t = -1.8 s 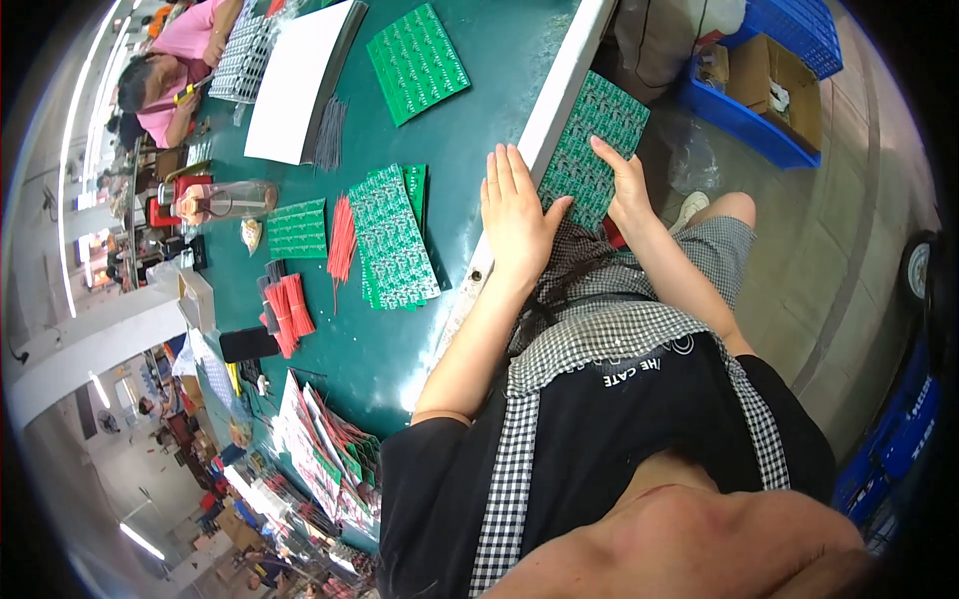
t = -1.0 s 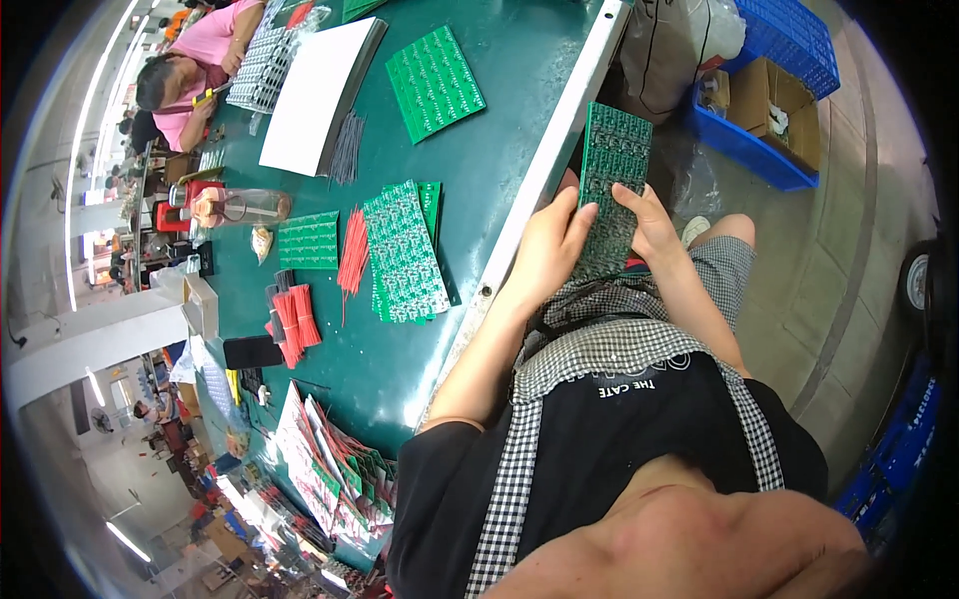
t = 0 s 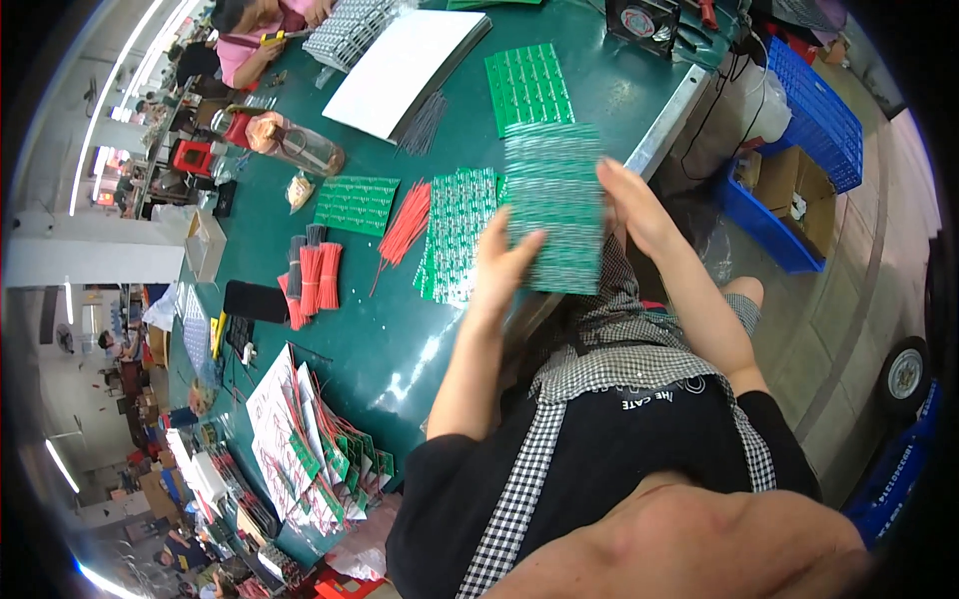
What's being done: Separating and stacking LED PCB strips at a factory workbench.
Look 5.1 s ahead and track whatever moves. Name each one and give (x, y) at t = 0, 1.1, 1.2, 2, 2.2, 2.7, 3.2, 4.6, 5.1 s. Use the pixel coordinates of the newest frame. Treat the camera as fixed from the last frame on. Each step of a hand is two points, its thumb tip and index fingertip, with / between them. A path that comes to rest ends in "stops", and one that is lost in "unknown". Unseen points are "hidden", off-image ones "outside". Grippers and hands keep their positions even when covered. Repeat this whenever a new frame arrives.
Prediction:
green PCB panel with silver pads: (553, 207) (535, 93) stops
green PCB panel with white markings: (529, 87) (650, 241) (656, 247) (643, 234) (644, 234) (644, 229) (633, 225) (690, 277) (661, 263)
left hand: (539, 235)/(530, 206) (604, 251)/(602, 213) (611, 262)/(611, 224) (605, 228)/(596, 186) stops
right hand: (592, 166)/(581, 159) (648, 252)/(634, 229) (656, 249)/(640, 230) (655, 229)/(648, 218) (654, 227)/(645, 215) (648, 220)/(644, 209) (633, 223)/(623, 209) (707, 288)/(716, 266) (715, 266)/(689, 229)

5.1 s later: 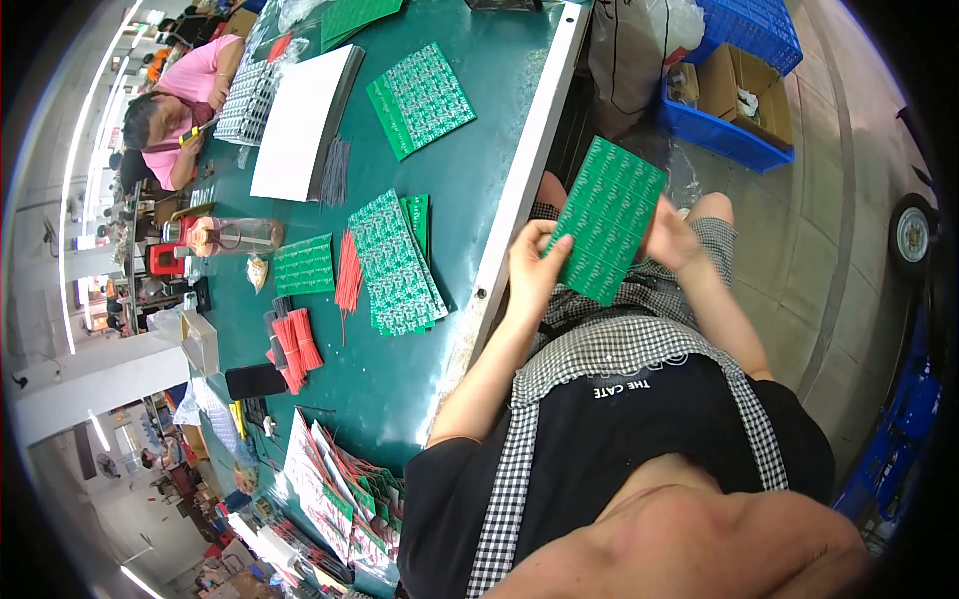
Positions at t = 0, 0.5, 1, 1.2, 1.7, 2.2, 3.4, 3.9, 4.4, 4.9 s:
green PCB panel with white markings: (605, 220) (579, 199) (581, 197) (582, 198) (578, 197) (575, 199) (561, 184) (573, 191) (581, 190) (586, 188)
left hand: (564, 233)/(559, 227) (540, 200)/(523, 163) (537, 195)/(523, 162) (540, 195)/(525, 161) (564, 210)/(533, 147) (530, 182)/(528, 149) (554, 197)/(532, 147) (556, 197)/(533, 144) (570, 259)/(566, 195) (551, 237)/(561, 192)
right hand: (662, 204)/(625, 174) (582, 166)/(574, 159) (584, 165)/(576, 157) (583, 163)/(577, 155) (580, 169)/(574, 158) (579, 165)/(577, 159) (562, 194)/(547, 180) (568, 194)/(558, 178) (572, 188)/(564, 179) (584, 184)/(574, 177)

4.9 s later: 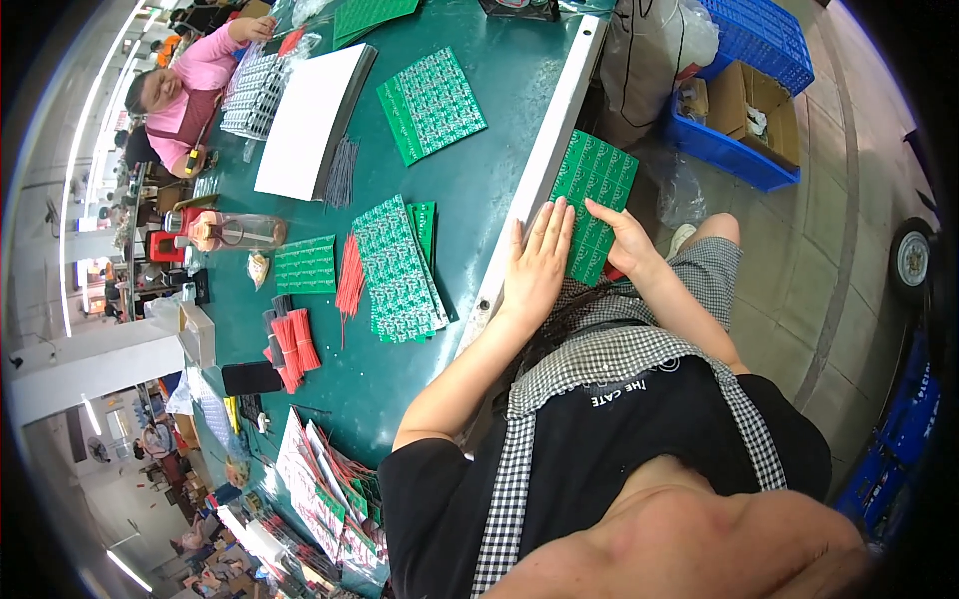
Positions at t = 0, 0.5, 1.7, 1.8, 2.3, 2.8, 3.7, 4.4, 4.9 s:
green PCB panel with white markings: (592, 204) (585, 206) (596, 175) (553, 141) (529, 72) (517, 78) stops
narrow green PCB strip: hidden hidden (498, 213) (475, 219) (481, 219) (548, 237) (551, 209) (560, 195) (566, 190)
left hand: (555, 252)/(568, 207) (559, 264)/(572, 223) (510, 243)/(503, 232) (482, 244)/(480, 238) (486, 245)/(482, 240) (549, 263)/(543, 254) (534, 232)/(516, 192) (553, 241)/(529, 190) (560, 228)/(532, 178)
right hand: (590, 200)/(581, 192) (586, 193)/(569, 190) (596, 169)/(583, 152) (549, 137)/(544, 120) (527, 72)/(533, 51) (544, 221)/(537, 216) (553, 189)/(546, 191) (553, 191)/(562, 214) (564, 183)/(573, 205)

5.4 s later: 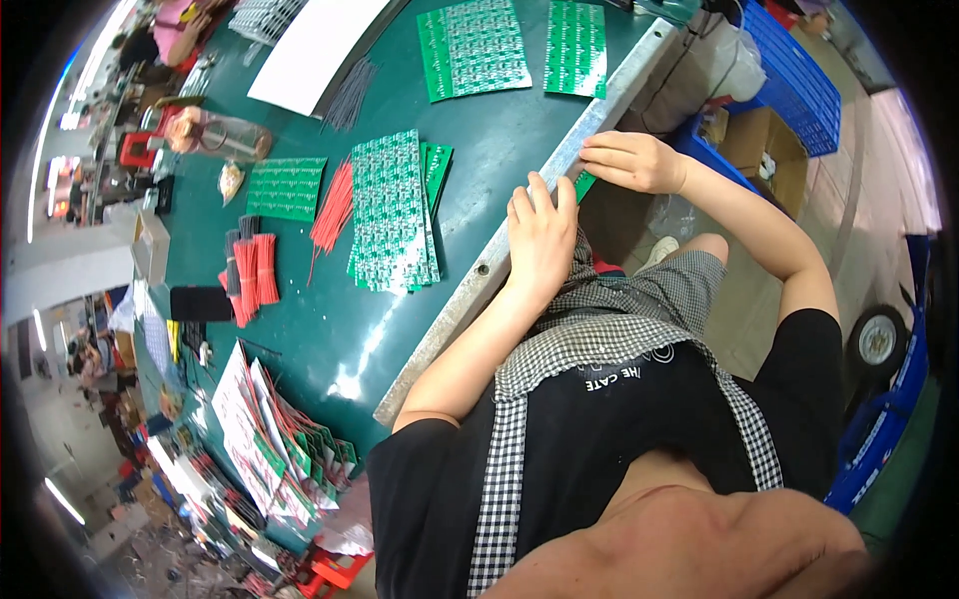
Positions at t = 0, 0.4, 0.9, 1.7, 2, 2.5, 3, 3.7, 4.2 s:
left hand: (564, 205)/(553, 179) (558, 207)/(550, 199) (564, 193)/(545, 184) (574, 192)/(561, 186) (570, 189)/(553, 181) (576, 189)/(561, 185) (552, 212)/(544, 206) (557, 217)/(546, 215) (561, 217)/(550, 217)

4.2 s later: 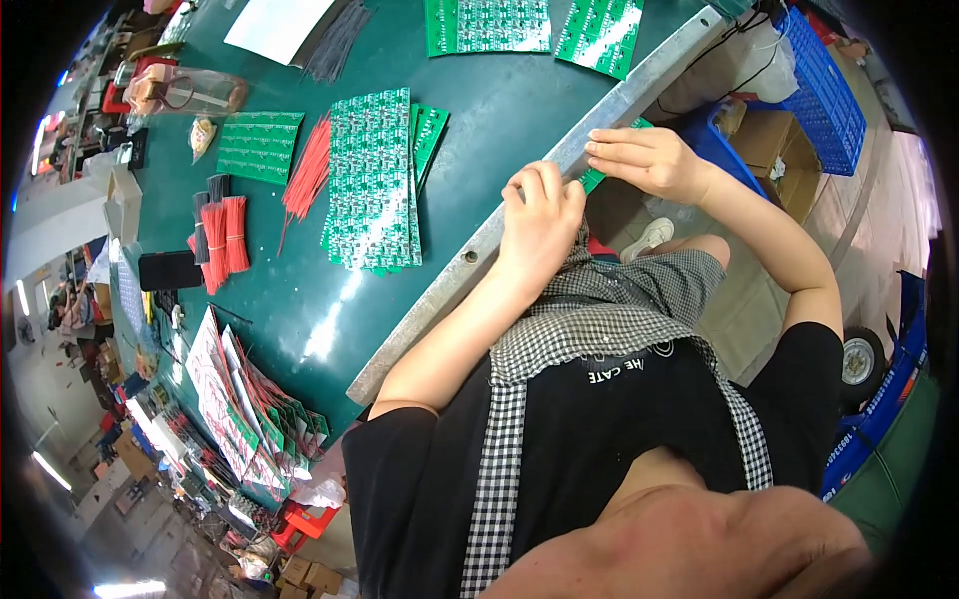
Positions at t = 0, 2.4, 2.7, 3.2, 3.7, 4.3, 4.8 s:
narrow green PCB strip: (595, 175) (575, 170) (577, 152) (580, 153) (585, 152) (584, 218) (579, 170)
left hand: (562, 199)/(549, 199) (569, 184)/(582, 121) (562, 182)/(578, 119) (565, 180)/(581, 116) (569, 180)/(585, 118) (584, 201)/(572, 214) (549, 194)/(543, 147)
right hand: (620, 169)/(597, 158) (577, 164)/(565, 157) (568, 162)/(557, 158) (567, 164)/(560, 165) (570, 164)/(563, 155) (599, 202)/(590, 205) (586, 156)/(577, 166)

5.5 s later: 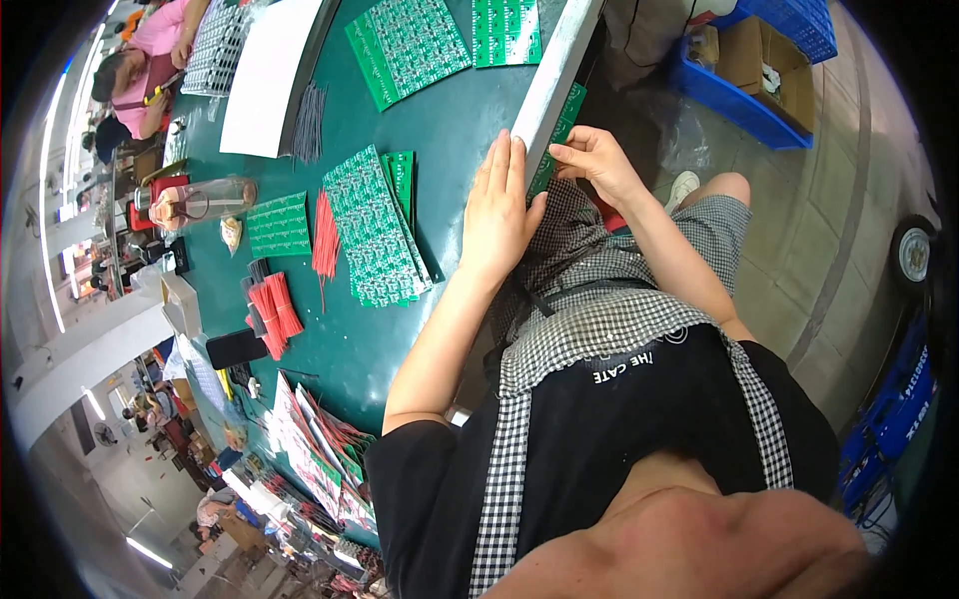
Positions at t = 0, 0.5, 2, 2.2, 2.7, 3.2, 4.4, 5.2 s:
narrow green PCB strip: (554, 144) (556, 138) (592, 220) (595, 226) (548, 182) (541, 175) stops
left hand: (539, 194)/(515, 139) (543, 182)/(515, 131) (576, 183)/(574, 192) (583, 189)/(578, 200) (527, 152)/(506, 118) (540, 145)/(512, 108) (544, 138)/(515, 109) (552, 108)/(531, 93)
right hand: (556, 141)/(553, 148) (555, 136)/(557, 146) (594, 195)/(590, 186) (594, 178)/(588, 178) (562, 127)/(560, 134) (561, 124)/(562, 133) (565, 116)/(564, 128) (565, 119)/(562, 125)

